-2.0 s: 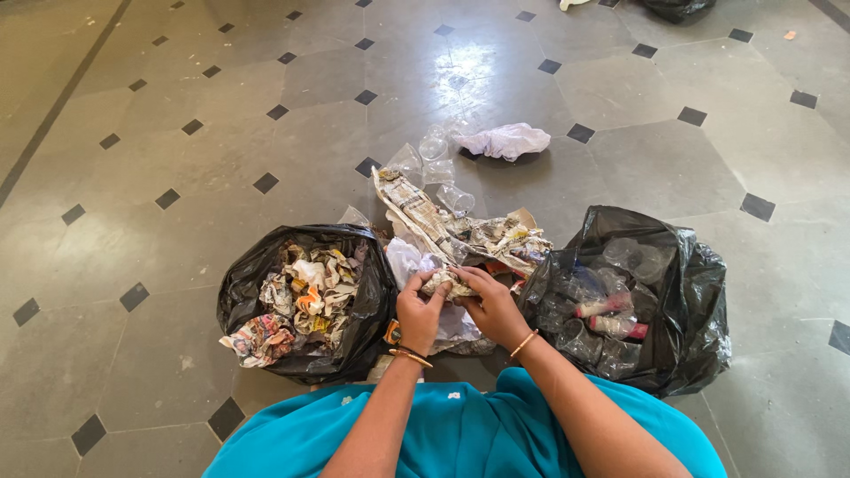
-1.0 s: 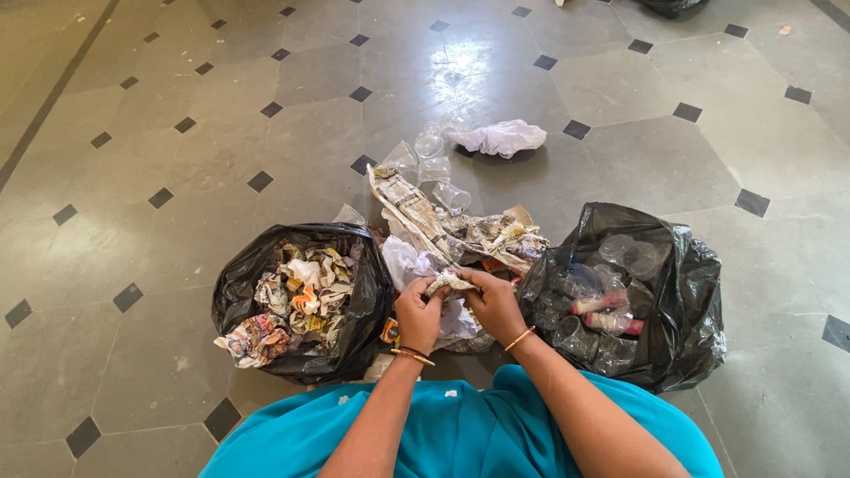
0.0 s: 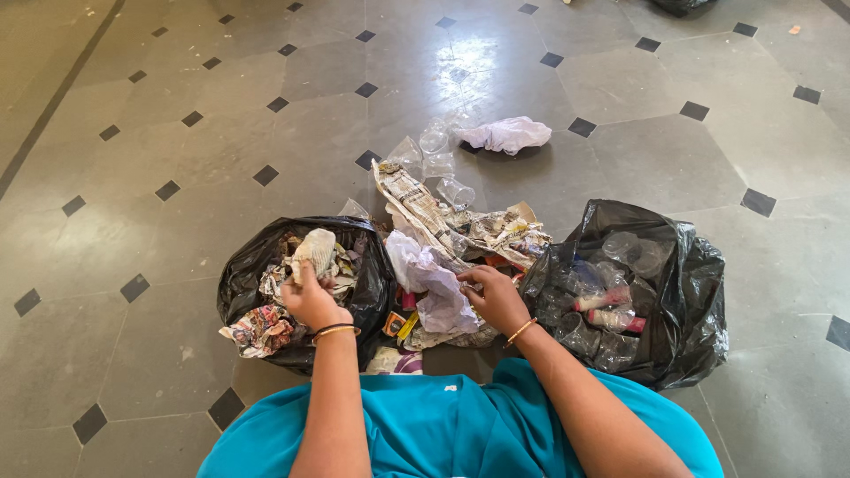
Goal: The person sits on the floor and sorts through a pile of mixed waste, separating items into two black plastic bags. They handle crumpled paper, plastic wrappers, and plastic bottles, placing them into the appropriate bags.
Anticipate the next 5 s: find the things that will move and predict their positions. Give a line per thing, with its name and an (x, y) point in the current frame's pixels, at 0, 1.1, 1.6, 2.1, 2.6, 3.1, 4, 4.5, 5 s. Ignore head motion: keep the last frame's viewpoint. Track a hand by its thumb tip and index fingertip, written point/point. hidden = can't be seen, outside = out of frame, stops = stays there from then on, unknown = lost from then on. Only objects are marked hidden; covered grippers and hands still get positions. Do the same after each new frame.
crumpled newspaper piece: (315, 252) (332, 267) hidden hidden hidden hidden hidden hidden hidden
white crumpled paper sheet: (440, 292) (443, 290) (438, 289) (450, 287) (446, 275) (432, 305) (447, 316) (456, 313) (455, 301)
left hand: (303, 261)/(304, 271) (352, 290)/(347, 281) (345, 282)/(337, 276) (402, 311)/(403, 305) (427, 287)/(429, 272) (402, 280)/(415, 274) (417, 285)/(427, 279) (426, 296)/(435, 281) (428, 295)/(428, 278)
right hand: (461, 290)/(458, 278) (456, 307)/(452, 287) (455, 306)/(453, 283) (470, 278)/(462, 264) (454, 311)/(428, 294) (450, 301)/(444, 289) (476, 269)/(467, 274) (480, 271)/(475, 261) (461, 280)/(460, 280)

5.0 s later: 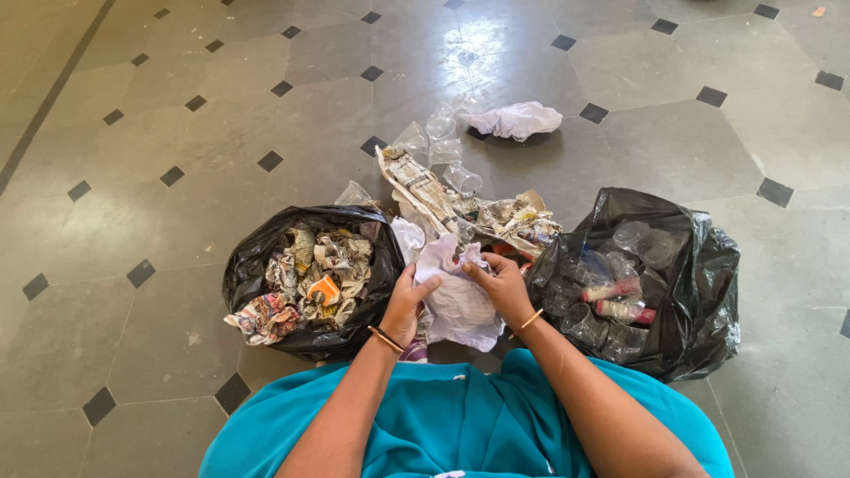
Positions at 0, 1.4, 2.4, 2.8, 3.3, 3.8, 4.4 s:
white crumpled paper sheet: (457, 292) (445, 267) (442, 291) (453, 275) (460, 291) (446, 287) (449, 281)
left hand: (432, 283)/(432, 267) (427, 282)/(412, 240) (412, 266)/(416, 273) (443, 277)/(451, 278) (451, 287)/(454, 278) (431, 281)/(439, 274) (438, 279)/(439, 275)
right hand: (465, 269)/(464, 269) (463, 284)/(479, 235) (451, 290)/(455, 270) (466, 283)/(462, 262) (468, 285)/(464, 269) (457, 299)/(445, 278) (457, 297)/(450, 270)

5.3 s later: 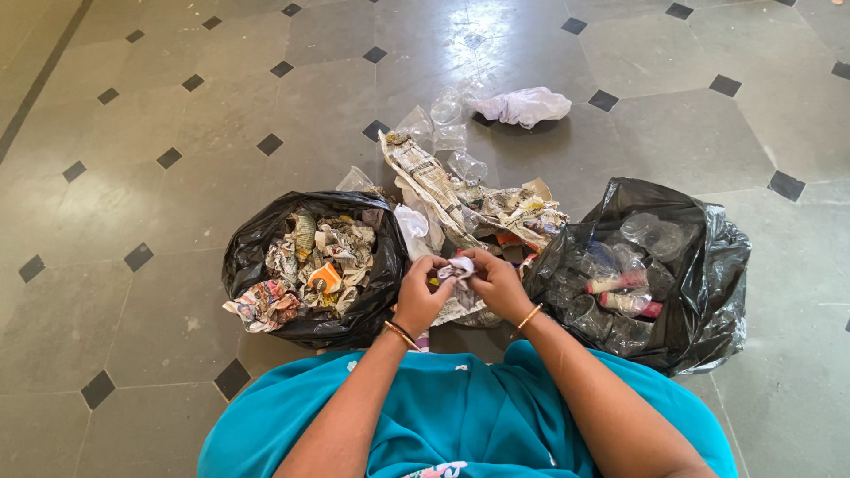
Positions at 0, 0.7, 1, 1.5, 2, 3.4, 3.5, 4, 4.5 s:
white crumpled paper sheet: (456, 270) (445, 270) (452, 262) (454, 266) (455, 264) (458, 268) (458, 267) (325, 234) (301, 258)
left hand: (453, 279)/(446, 267) (437, 270)/(437, 259) (454, 278)/(447, 254) (453, 277)/(449, 254) (446, 267)/(448, 256) (444, 278)/(445, 273) (444, 277)/(444, 272) (318, 242)/(334, 247) (326, 239)/(338, 236)

